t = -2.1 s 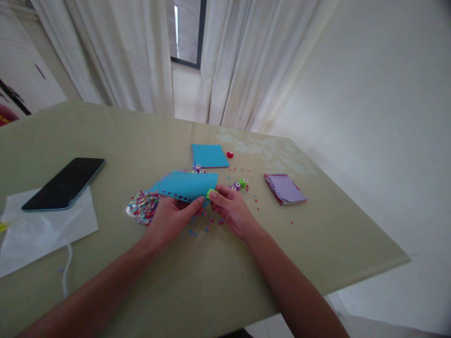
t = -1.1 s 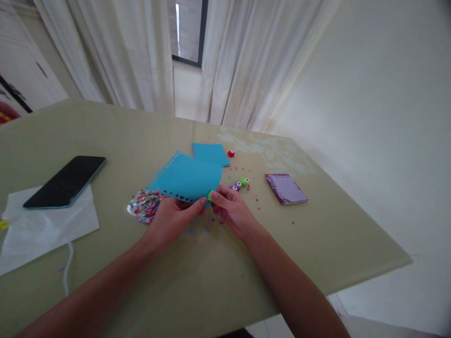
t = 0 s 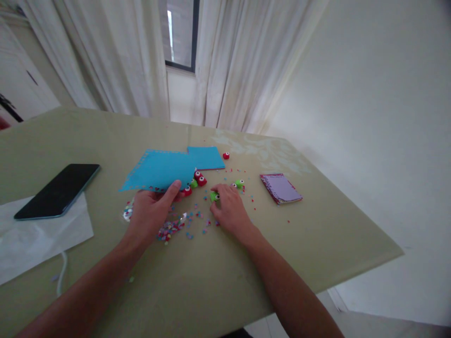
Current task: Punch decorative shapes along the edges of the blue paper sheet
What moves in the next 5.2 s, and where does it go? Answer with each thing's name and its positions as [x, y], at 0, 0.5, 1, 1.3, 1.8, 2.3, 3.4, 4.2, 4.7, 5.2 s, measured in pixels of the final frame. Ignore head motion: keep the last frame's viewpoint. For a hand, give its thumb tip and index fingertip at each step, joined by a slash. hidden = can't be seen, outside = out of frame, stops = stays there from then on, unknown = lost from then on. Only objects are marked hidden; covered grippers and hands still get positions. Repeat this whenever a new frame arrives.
blue paper sheet with punched edges: [162, 171] [161, 177] [164, 160] [167, 162] [172, 166] [182, 172] [183, 175] [158, 164] [152, 164] [162, 167]
red googly-eyed craft punch: [187, 191] [186, 191] [209, 193] [209, 187] [208, 191] [208, 192] [205, 196] [218, 194] hidden hidden
red googly-eyed craft punch: [202, 181] [202, 181] [202, 181] [202, 181] [202, 181] [202, 181] [202, 181] [202, 181] [202, 181] [210, 191]
left hand: [183, 184]/[181, 194] [180, 183]/[177, 191] [183, 185]/[178, 203] [188, 189]/[183, 206] [194, 193]/[187, 206] [199, 199]/[193, 210] [202, 200]/[196, 209] [184, 188]/[180, 207] [178, 183]/[181, 198] [187, 188]/[184, 203]
right hand: [216, 201]/[210, 191] [193, 202]/[186, 190] [206, 195]/[204, 189] [208, 188]/[208, 185] [204, 192]/[205, 189] [207, 190]/[209, 191] [203, 192]/[208, 202] [218, 199]/[212, 192] [210, 191]/[202, 176] [204, 196]/[207, 192]

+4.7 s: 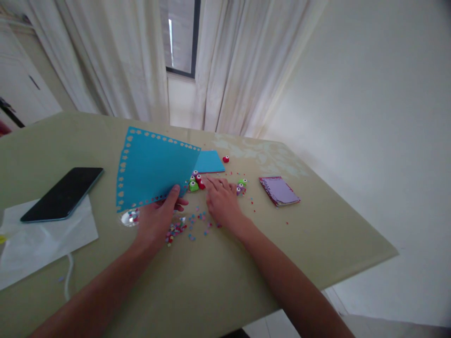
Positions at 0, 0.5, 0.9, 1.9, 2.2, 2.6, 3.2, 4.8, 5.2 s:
blue paper sheet with punched edges: [155, 168] [164, 171] [172, 174] [176, 173] [174, 174] [176, 174] [184, 177] [178, 174] [149, 167]
red googly-eyed craft punch: [201, 185] [211, 194] [212, 192] [209, 194] [210, 193] [210, 194] [208, 195] [217, 189] [220, 191]
left hand: [180, 185]/[182, 201] [188, 190]/[185, 206] [195, 196]/[189, 209] [196, 197]/[190, 209] [197, 198]/[191, 209] [198, 199]/[192, 211] [201, 202]/[194, 212] [197, 199]/[189, 217] [175, 184]/[177, 207]
right hand: [210, 193]/[202, 179] [205, 199]/[207, 195] [200, 199]/[211, 191] [198, 200]/[204, 192] [200, 195]/[205, 194] [206, 191]/[206, 192] [208, 190]/[209, 199] [214, 188]/[213, 185] [213, 200]/[209, 193]

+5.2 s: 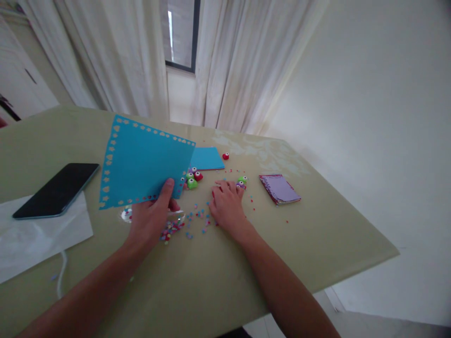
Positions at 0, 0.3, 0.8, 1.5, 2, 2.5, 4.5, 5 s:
blue paper sheet with punched edges: [145, 163] [149, 164] [155, 166] [169, 168] [173, 170] [181, 174] hidden [133, 159]
green googly-eyed craft punch: [192, 184] [192, 185] [206, 188] [211, 186] [210, 187] [209, 190] [209, 195] [215, 194]
left hand: [173, 181]/[175, 204] [176, 183]/[175, 209] [186, 188]/[180, 207] [192, 193]/[184, 212] [194, 194]/[185, 214] [199, 199]/[187, 212] unknown
right hand: [213, 198]/[208, 191] [198, 195]/[191, 181] [200, 189]/[202, 181] [203, 191]/[209, 179] [201, 194]/[210, 182] [207, 187]/[212, 193] [211, 200]/[205, 193] [180, 202]/[174, 189]

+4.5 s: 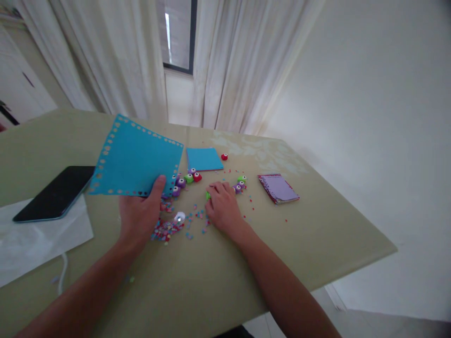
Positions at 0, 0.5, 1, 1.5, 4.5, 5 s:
blue paper sheet with punched edges: hidden [132, 161] [151, 170] [167, 177] [176, 178] hidden
purple googly-eyed craft punch: [175, 192] [178, 188] [206, 195] [211, 188] [217, 182] [206, 197]
right hand: [210, 200]/[205, 193] [179, 203]/[173, 190] [200, 199]/[202, 187] [202, 194]/[212, 183] [215, 181]/[217, 179] [207, 201]/[199, 194]

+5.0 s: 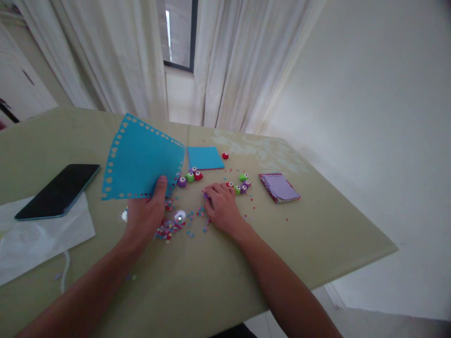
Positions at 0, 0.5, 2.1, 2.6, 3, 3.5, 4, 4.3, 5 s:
blue paper sheet with punched edges: hidden hidden [186, 178] [189, 178] [190, 180] [191, 180] [183, 175] [177, 171] [151, 158]
purple googly-eyed craft punch: [182, 182] [182, 182] [217, 186] [215, 190] [215, 191] [215, 190] [220, 188] [223, 184] [212, 191]
right hand: [208, 200]/[200, 193] [188, 192]/[183, 178] [214, 186]/[216, 186] [215, 184]/[215, 193] [215, 183]/[217, 194] [213, 184]/[217, 196] [219, 180]/[220, 184] [217, 186]/[220, 174] [206, 189]/[208, 179]

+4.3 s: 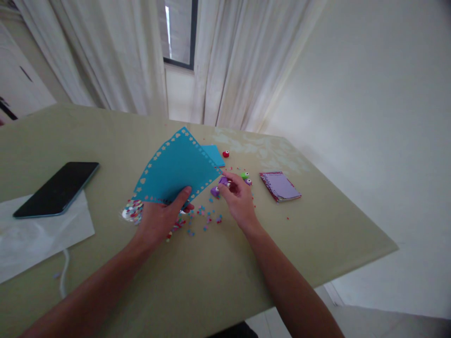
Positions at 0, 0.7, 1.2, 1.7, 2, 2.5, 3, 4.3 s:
blue paper sheet with punched edges: [178, 169] [151, 156] [160, 157] [168, 165] [169, 167] [167, 168] [177, 171] [182, 174]
purple googly-eyed craft punch: [224, 182] [213, 189] [216, 192] [220, 195] hidden hidden hidden hidden
red googly-eyed craft punch: hidden [199, 174] [203, 184] [228, 178] [220, 181] [216, 183] stops
left hand: [192, 188]/[187, 193] [172, 175]/[171, 179] [178, 177]/[177, 183] [185, 185]/[179, 188] [186, 188]/[180, 189] [186, 187]/[180, 189] [191, 190]/[185, 191] [197, 192]/[189, 192]
right hand: [218, 185]/[220, 172] [207, 187]/[208, 178] [205, 185]/[199, 181] [220, 176]/[224, 177] [212, 182]/[213, 182] [219, 177]/[213, 183] [217, 179]/[213, 186] [216, 179]/[217, 190]

